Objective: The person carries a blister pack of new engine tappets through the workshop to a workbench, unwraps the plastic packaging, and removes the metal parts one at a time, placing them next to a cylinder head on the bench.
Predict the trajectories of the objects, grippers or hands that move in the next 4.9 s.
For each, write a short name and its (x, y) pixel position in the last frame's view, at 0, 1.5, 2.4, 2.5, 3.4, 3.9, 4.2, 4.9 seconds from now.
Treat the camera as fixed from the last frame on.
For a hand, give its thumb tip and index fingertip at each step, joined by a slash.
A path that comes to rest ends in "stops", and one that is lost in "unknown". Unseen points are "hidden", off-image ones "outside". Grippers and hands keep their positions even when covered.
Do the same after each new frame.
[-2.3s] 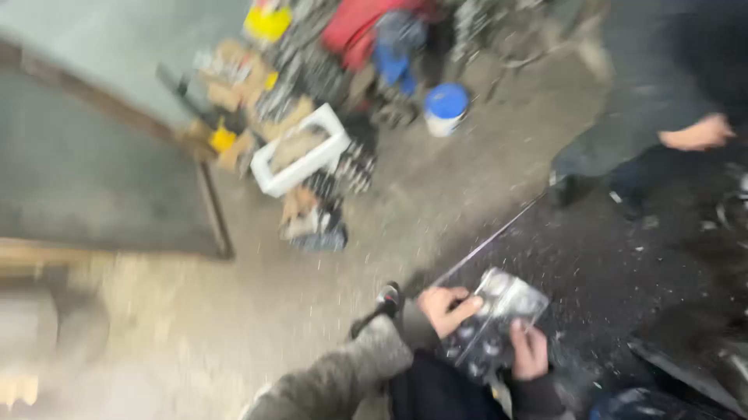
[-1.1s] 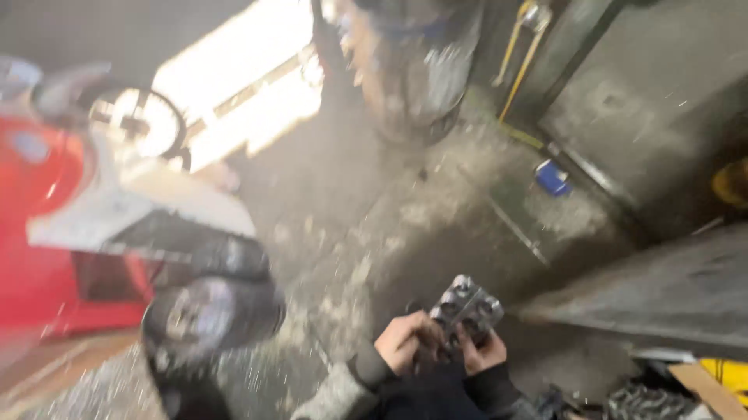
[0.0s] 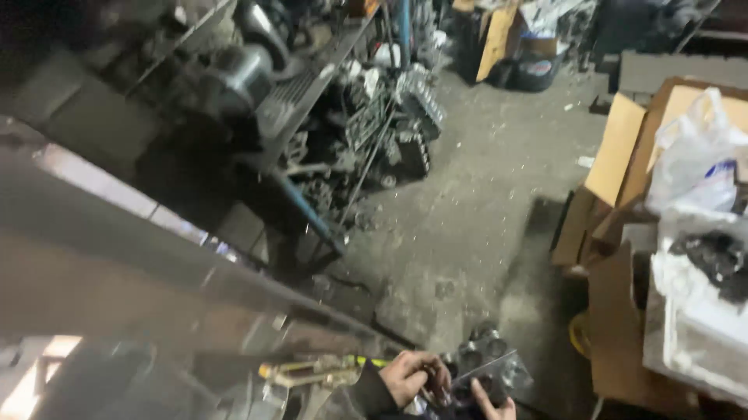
clear blister pack of tappets: (482, 373) outside outside outside outside outside outside outside
left hand: (419, 379)/(437, 384) outside outside outside outside outside outside outside
right hand: (475, 386)/(481, 369) outside outside outside outside outside outside outside

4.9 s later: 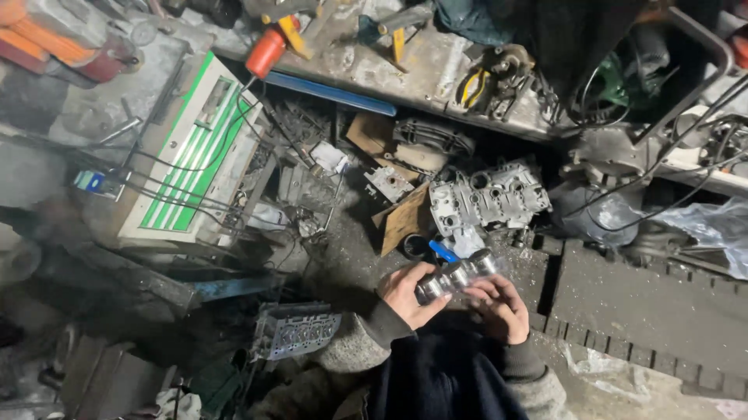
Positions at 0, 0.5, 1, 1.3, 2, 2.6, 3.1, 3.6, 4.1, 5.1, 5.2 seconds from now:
clear blister pack of tappets: (456, 276) (475, 263) (675, 343) outside outside outside outside outside outside outside outside
left hand: (447, 296)/(434, 273) (458, 299)/(452, 262) (668, 397)/(658, 305) outside outside outside outside outside outside outside outside
right hand: (492, 309)/(489, 280) (482, 267)/(470, 257) (658, 354)/(659, 320) outside outside outside outside outside outside outside outside

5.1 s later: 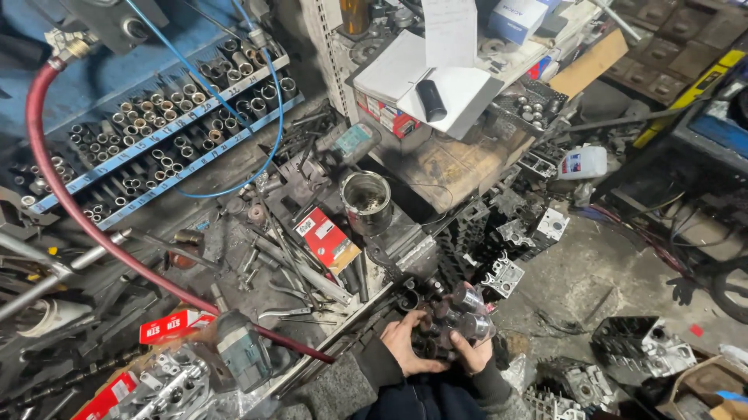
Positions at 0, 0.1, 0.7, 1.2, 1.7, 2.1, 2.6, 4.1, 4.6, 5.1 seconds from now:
clear blister pack of tappets: (452, 322) (456, 320) (486, 307) (490, 309) (482, 334) (468, 337) (446, 352) outside (335, 368) (328, 368)
left hand: (441, 368)/(423, 313) (448, 362)/(427, 314) (479, 349)/(453, 305) (480, 346)/(455, 304) (475, 362)/(455, 318) (459, 366)/(433, 317) (443, 385)/(409, 351) outside (343, 394)/(310, 382) (332, 383)/(317, 383)
right hand: (451, 330)/(468, 286) (458, 331)/(472, 282) (523, 305)/(504, 264) (524, 319)/(505, 273) (500, 365)/(494, 311) (488, 363)/(476, 313) (472, 370)/(450, 326) (357, 417)/(342, 385) (364, 379)/(338, 318) (327, 271)/(341, 229)

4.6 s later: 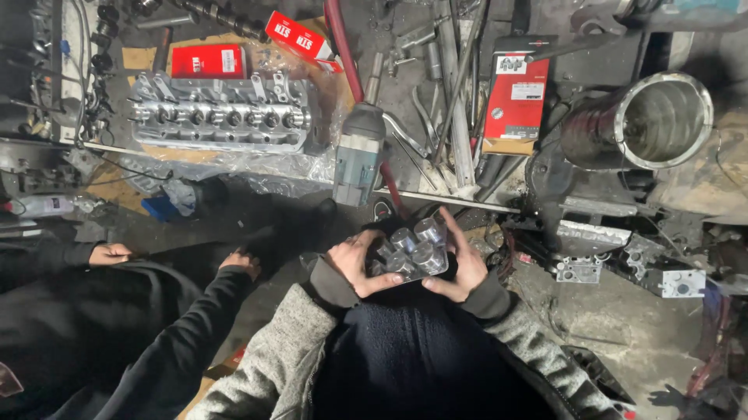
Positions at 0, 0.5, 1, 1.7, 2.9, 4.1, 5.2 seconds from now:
clear blister pack of tappets: (409, 251) (404, 244) (370, 236) (380, 255) (409, 286) (346, 344) outside
red and black parts box: (517, 97) (516, 96) (452, 156) (526, 111) (526, 111) (526, 111) hidden
left hand: (401, 284)/(379, 236) (399, 265)/(383, 241) (364, 255)/(358, 224) (357, 286)/(371, 239) (406, 317)/(376, 284) (359, 371)/(347, 365) outside
right hand: (423, 284)/(450, 211) (474, 139)/(537, 113) (447, 205)/(468, 173) (442, 154)/(468, 132) (421, 275)/(399, 258) (353, 345)/(369, 324) outside

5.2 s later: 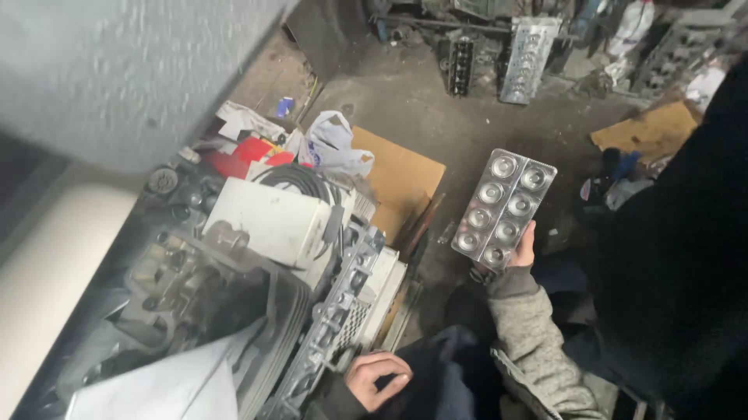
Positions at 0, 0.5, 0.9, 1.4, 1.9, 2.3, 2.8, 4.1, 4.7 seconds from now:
clear blister pack of tappets: (504, 210) (423, 64) (493, 109) outside outside outside outside outside outside
right hand: (533, 219)/(491, 198) (448, 56)/(403, 52) (492, 102)/(474, 108) (607, 18)/(589, 20) outside outside outside outside outside

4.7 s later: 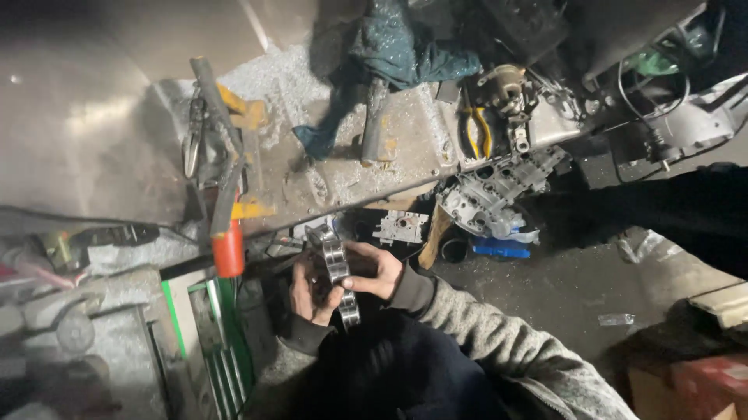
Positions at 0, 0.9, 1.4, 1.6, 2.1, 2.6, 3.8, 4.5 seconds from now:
clear blister pack of tappets: (335, 274) (317, 161) (303, 176) (302, 178) (314, 191) (292, 197) (331, 176) (335, 177)
knife with dark blade: hidden hidden (491, 144) (498, 180) (372, 245) (342, 238) (377, 213) (379, 211)
left hand: (342, 291)/(320, 250) (316, 167)/(308, 175) (298, 182)/(293, 182) (295, 186)/(295, 192) (311, 192)/(298, 176) (269, 205)/(259, 186) (338, 156)/(312, 123) (319, 178)/(289, 165)
right hand: (350, 289)/(341, 250) (474, 22)/(469, 4) (504, 145)/(519, 131) (473, 209)/(476, 213) (379, 260)/(373, 236) (356, 266)/(348, 238) (386, 230)/(381, 214) (387, 229)/(385, 208)

